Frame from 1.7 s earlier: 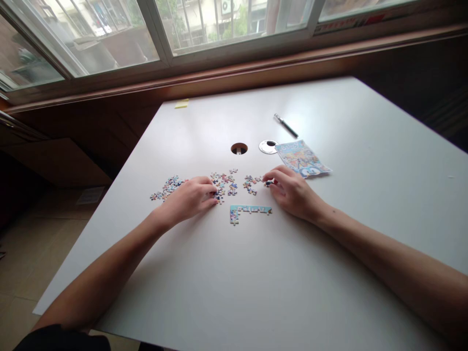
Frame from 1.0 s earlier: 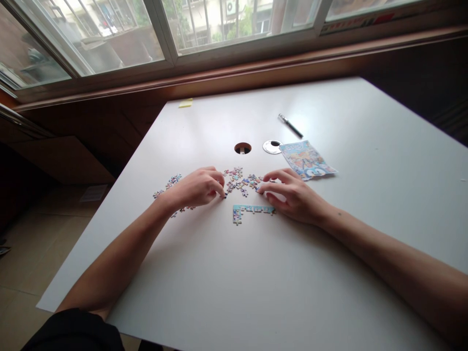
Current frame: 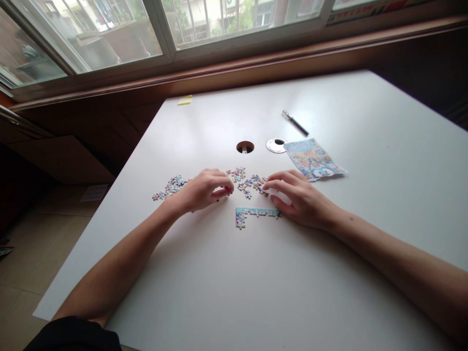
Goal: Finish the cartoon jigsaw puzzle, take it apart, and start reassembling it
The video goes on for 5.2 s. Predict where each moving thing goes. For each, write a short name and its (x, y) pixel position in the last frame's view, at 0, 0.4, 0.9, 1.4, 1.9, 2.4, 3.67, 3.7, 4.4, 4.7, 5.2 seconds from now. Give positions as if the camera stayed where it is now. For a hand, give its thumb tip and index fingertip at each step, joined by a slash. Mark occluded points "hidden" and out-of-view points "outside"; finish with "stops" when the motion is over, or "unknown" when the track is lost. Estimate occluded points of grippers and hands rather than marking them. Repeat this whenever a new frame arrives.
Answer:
small multicolored jigsaw piece: hidden hidden hidden hidden hidden (216, 174) (235, 175) (234, 176) (218, 176) hidden hidden
small multicolored jigsaw piece: hidden (228, 186) (237, 183) (227, 179) (220, 178) hidden hidden hidden hidden hidden hidden
left hand: (231, 192)/(232, 196) (227, 187)/(231, 187) (235, 184)/(239, 181) (228, 181)/(228, 184) (218, 176)/(221, 177) (217, 177)/(220, 176) (236, 180)/(237, 171) (236, 179)/(236, 171) (216, 174)/(221, 173) stops
right hand: (275, 197)/(263, 191) (275, 197)/(263, 189) (275, 197)/(263, 188) (275, 196)/(264, 188) (274, 196)/(267, 188) (274, 196)/(268, 188) (275, 196)/(269, 188) (276, 196)/(269, 188) (275, 196)/(268, 190) (277, 193)/(270, 189) (281, 187)/(277, 180)

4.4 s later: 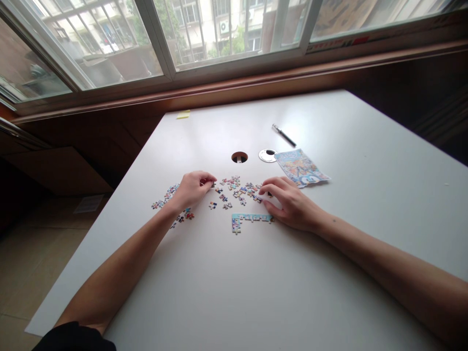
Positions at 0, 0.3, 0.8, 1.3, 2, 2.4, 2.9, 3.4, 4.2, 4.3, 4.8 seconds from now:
right hand: (267, 202)/(261, 197) (269, 199)/(263, 195) (273, 194)/(269, 188) stops

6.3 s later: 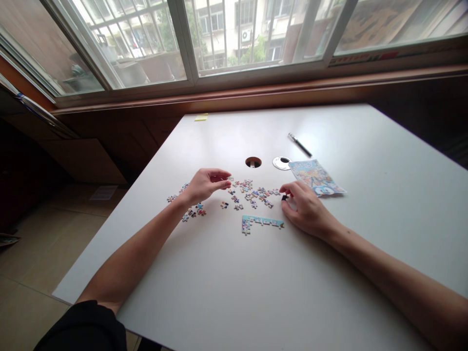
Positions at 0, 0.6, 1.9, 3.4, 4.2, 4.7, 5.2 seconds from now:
right hand: (285, 201)/(281, 194) (285, 199)/(281, 193) (295, 182)/(284, 186) (285, 198)/(276, 192) stops

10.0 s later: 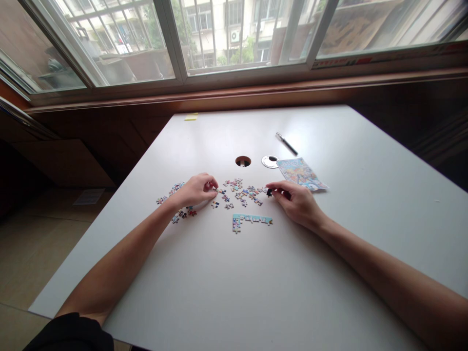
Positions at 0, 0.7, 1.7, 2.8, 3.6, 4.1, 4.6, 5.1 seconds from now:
left hand: (217, 193)/(218, 191) (216, 193)/(218, 191) (217, 193)/(218, 191) (217, 193)/(219, 191) (217, 194)/(219, 192) (218, 190)/(221, 189) (243, 184)/(245, 187) (247, 189)/(247, 187)
right hand: (274, 192)/(267, 188) (272, 192)/(268, 189) (271, 194)/(267, 190) (271, 197)/(270, 195) (272, 197)/(271, 196) (277, 198)/(271, 198) (274, 197)/(269, 199) (274, 195)/(271, 193)

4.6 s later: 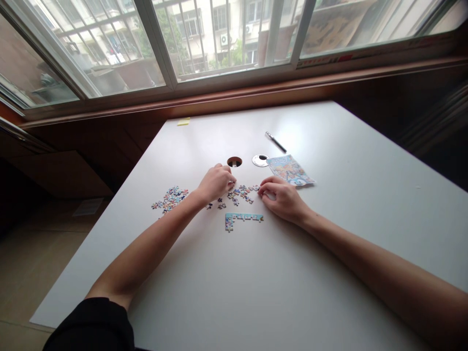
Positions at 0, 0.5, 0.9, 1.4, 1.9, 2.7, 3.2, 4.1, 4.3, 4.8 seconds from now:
pastel jigsaw edge piece: hidden (233, 188) (234, 212) (236, 220) (229, 231) stops
left hand: (234, 183)/(237, 187) (237, 188)/(237, 186) (234, 211)/(232, 208) (236, 223)/(236, 220) (219, 232)/(226, 231) (225, 236)/(226, 237) (225, 234)/(227, 236) (225, 235)/(230, 221) (225, 234)/(230, 225) (225, 233)/(229, 231)
right hand: (264, 194)/(260, 196) (263, 192)/(260, 191) (245, 216)/(243, 215) (244, 225)/(242, 226) (237, 234)/(237, 237) (237, 234)/(234, 237) (238, 236)/(234, 239) (240, 235)/(232, 232) stops

